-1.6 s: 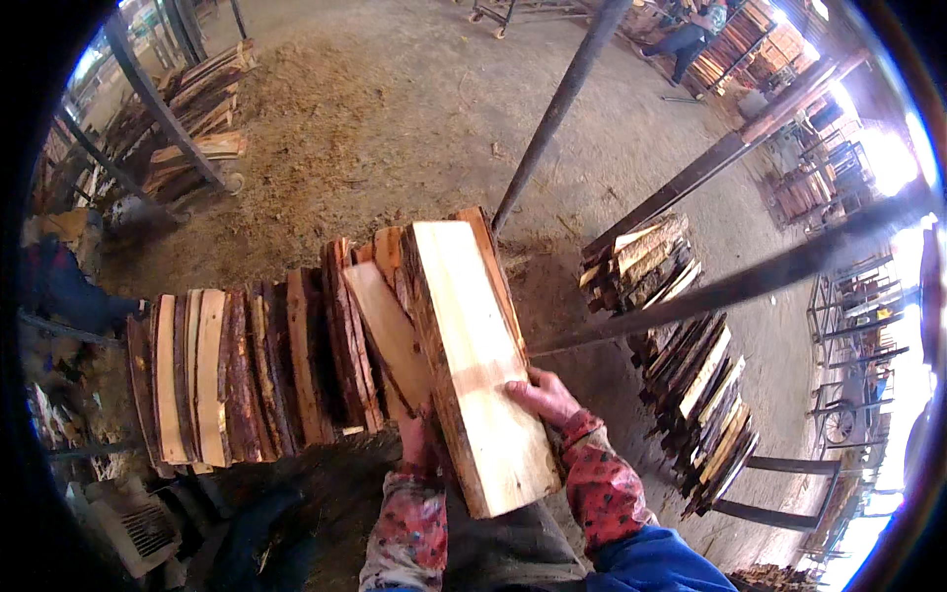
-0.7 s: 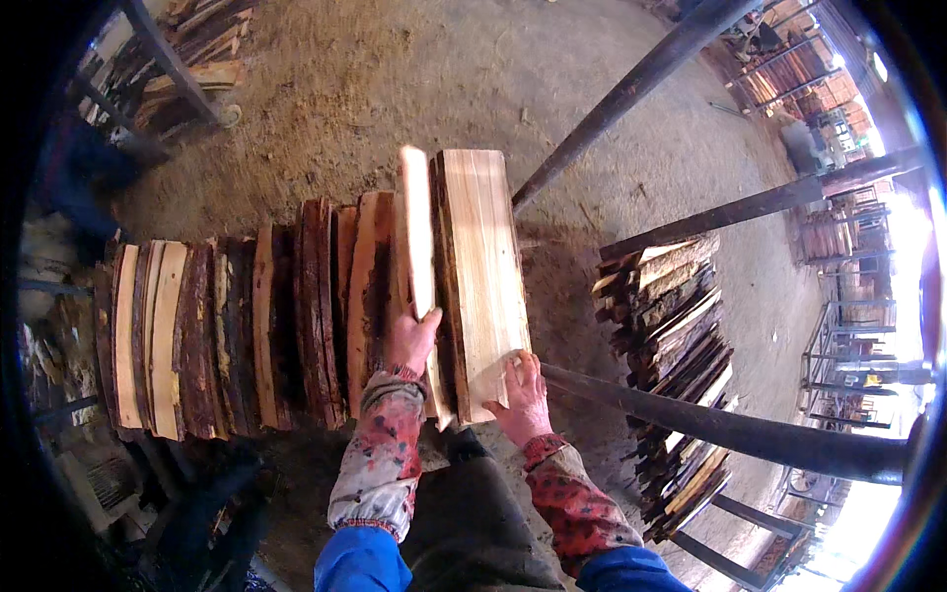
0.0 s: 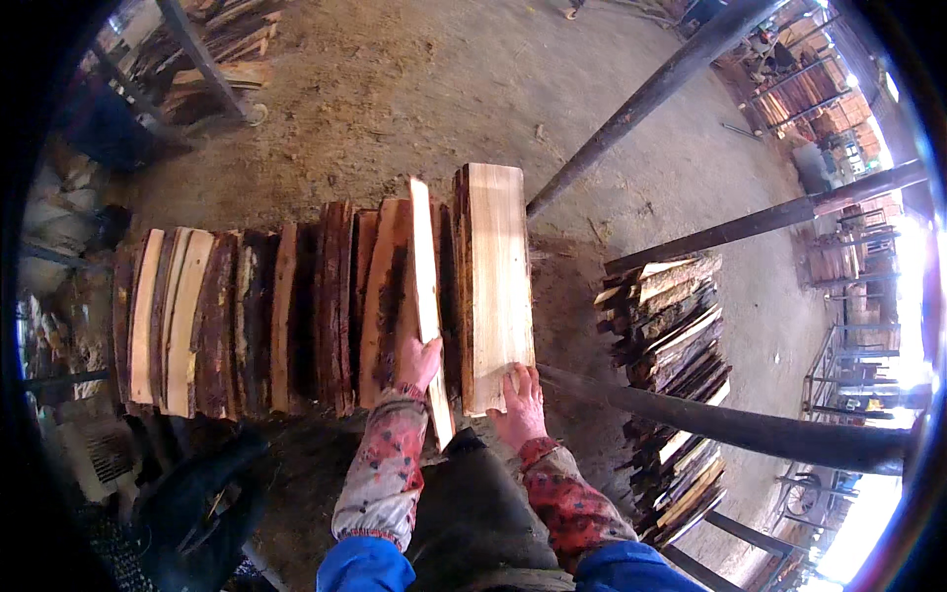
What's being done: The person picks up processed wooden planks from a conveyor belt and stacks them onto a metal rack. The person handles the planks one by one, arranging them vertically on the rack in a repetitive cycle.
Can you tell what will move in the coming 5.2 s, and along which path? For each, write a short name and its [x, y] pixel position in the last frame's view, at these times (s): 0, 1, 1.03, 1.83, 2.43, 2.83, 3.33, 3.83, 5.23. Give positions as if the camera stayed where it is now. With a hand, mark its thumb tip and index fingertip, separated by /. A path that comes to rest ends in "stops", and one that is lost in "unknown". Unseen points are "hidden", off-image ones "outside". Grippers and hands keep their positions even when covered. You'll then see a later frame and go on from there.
narrow pale wooden plank: [428, 303] [519, 527] [531, 523] [682, 385] [682, 385] hidden hidden hidden hidden
left hand: [436, 341]/[434, 341] [449, 537]/[451, 540] [444, 538]/[445, 541] [482, 567]/[484, 565] [459, 591]/[464, 588] outside outside outside outside
right hand: [493, 412]/[506, 376] [537, 579]/[533, 568] [545, 573]/[542, 563] [567, 500]/[566, 501] [530, 500]/[536, 500] [472, 521]/[474, 516] [390, 553]/[395, 544] outside/[308, 583] unknown

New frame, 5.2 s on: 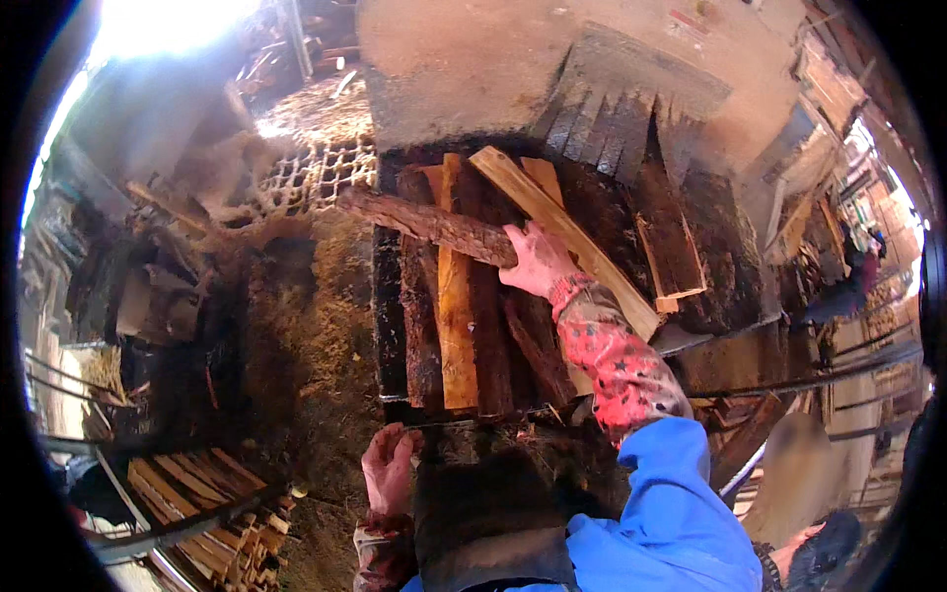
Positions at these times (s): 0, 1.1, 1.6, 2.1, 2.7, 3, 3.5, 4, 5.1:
rough brown bark slab: [436, 226] [501, 282] [501, 282] [501, 282] hidden hidden hidden hidden hidden
long tan wooden plank: [565, 240] [549, 228] [542, 240] [539, 242] [485, 237] [515, 253] stops
thin reddish wood strip: hidden hidden hidden hidden hidden [578, 269] [579, 264] [538, 266] [538, 266]
wide dark red bark slab: hidden hidden hidden hidden hidden hidden [673, 207] [673, 207] [671, 266]
left hand: [408, 438]/[405, 427] [440, 324]/[404, 311] [437, 302]/[424, 300] [454, 309]/[435, 301] [447, 307]/[433, 301] [450, 313]/[425, 308] [445, 314]/[427, 303] stops
right hand: [508, 275]/[514, 231] [579, 307]/[597, 276] [537, 318]/[571, 286] [555, 325]/[584, 292] [486, 345]/[511, 309] [522, 349]/[541, 324] [586, 319]/[591, 296] [670, 261]/[686, 256] [673, 331]/[692, 318]

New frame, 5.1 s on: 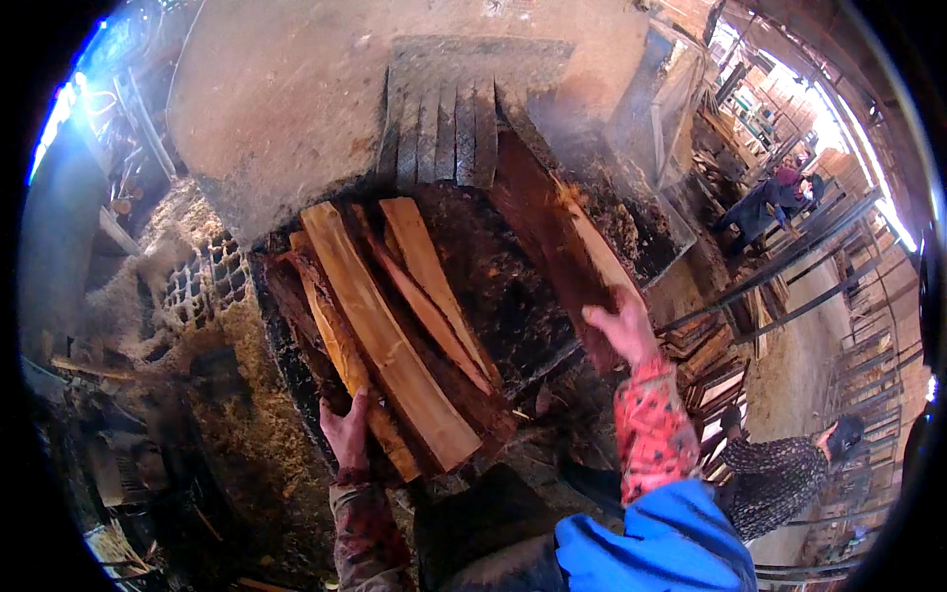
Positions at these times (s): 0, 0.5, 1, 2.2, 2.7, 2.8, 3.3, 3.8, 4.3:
wide dark red bark slab: [559, 252] [482, 333] [363, 337] stops
narrow dark bark slab: hidden hidden hidden [460, 323] [455, 313] [457, 299] [427, 312] stops
long dark red bark slab: hidden hidden hidden [528, 211] [528, 211] [528, 211] [528, 211] [552, 232] [521, 309]
right hand: [586, 313]/[601, 290] [540, 440]/[553, 403] [417, 413]/[429, 384] [533, 418]/[541, 369] [535, 417]/[535, 366] [530, 402]/[526, 353] [549, 262]/[562, 255] [588, 242]/[613, 225] [554, 405]/[584, 373]

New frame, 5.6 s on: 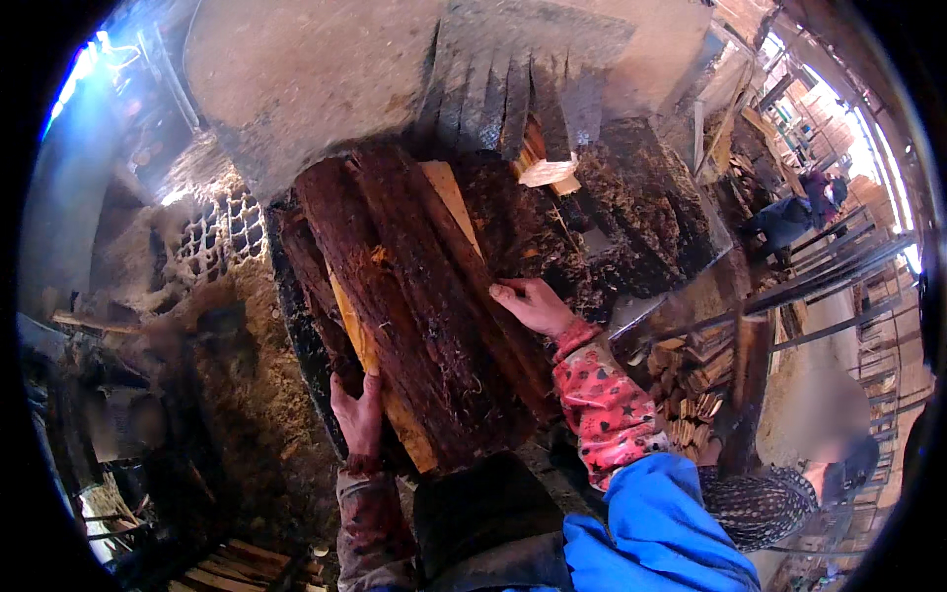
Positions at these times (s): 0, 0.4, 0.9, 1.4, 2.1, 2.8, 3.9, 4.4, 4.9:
bundle of bark-covered wood slabs: [422, 311] [415, 317] [416, 406] [419, 401] [420, 434] [367, 516] outside outside outside
left hand: [372, 368]/[352, 362] [380, 367]/[356, 358] [384, 481]/[366, 471] [360, 474]/[390, 457] [389, 526]/[397, 488] [371, 583]/[377, 550] outside outside outside
right hand: [493, 295]/[497, 288] [483, 304]/[489, 296] [512, 413]/[511, 394] [518, 376]/[500, 380] [512, 418]/[509, 407] [419, 456]/[427, 449] outside outside outside

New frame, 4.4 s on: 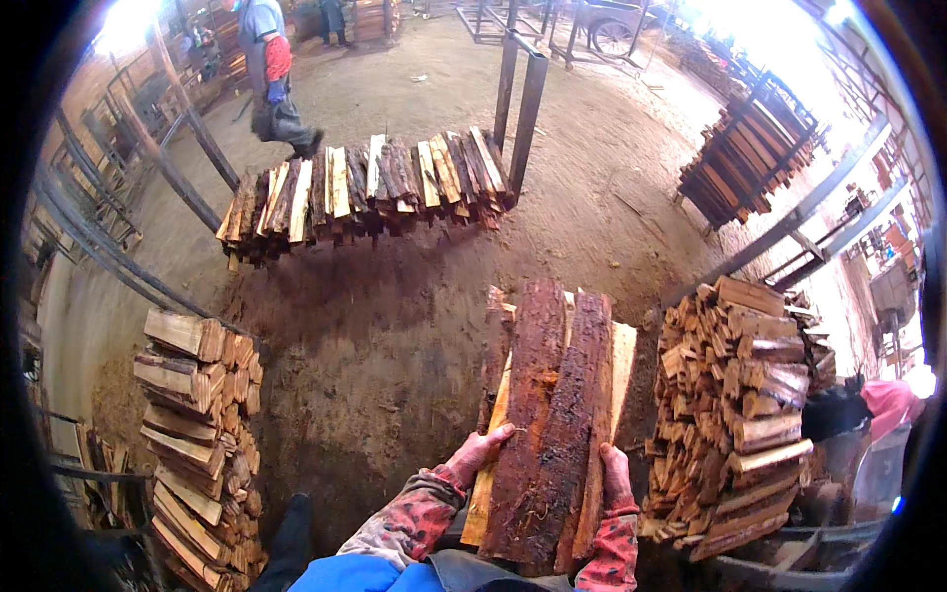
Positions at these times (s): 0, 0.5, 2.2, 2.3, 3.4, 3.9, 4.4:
bundle of bark-covered wood slabs: [550, 422] [487, 300] [462, 158] stops
left hand: [511, 428]/[515, 438] [450, 311]/[459, 326] [438, 164]/[443, 176] [441, 164]/[445, 176] [445, 200]/[426, 214] [421, 216]/[408, 225] [440, 213]/[433, 214]
right hand: [601, 445]/[591, 449] [540, 304]/[538, 316] [483, 154]/[488, 167] [485, 153]/[490, 166] [486, 218]/[499, 213] [466, 228]/[477, 235] [499, 286]/[506, 300]

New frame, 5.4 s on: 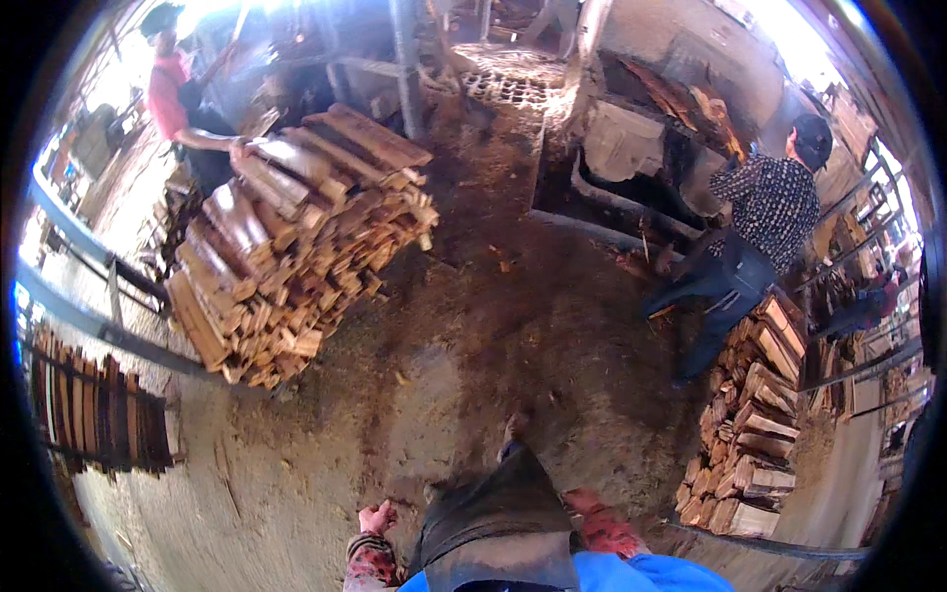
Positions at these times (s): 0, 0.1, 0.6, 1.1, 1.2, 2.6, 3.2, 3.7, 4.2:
left hand: [388, 505]/[390, 513] [394, 487]/[396, 495] [425, 435]/[425, 443] [437, 308]/[437, 319] [443, 285]/[445, 295] [530, 151]/[529, 158] [599, 143]/[594, 150] [636, 127]/[633, 129] [643, 110]/[638, 114]
right hand: [560, 497]/[560, 499] [565, 486]/[565, 489] [588, 412]/[584, 420] [593, 365]/[589, 371] [594, 359]/[593, 366] [635, 134]/[640, 136] [657, 129]/[677, 120] [654, 134]/[671, 125] [656, 128]/[673, 127]

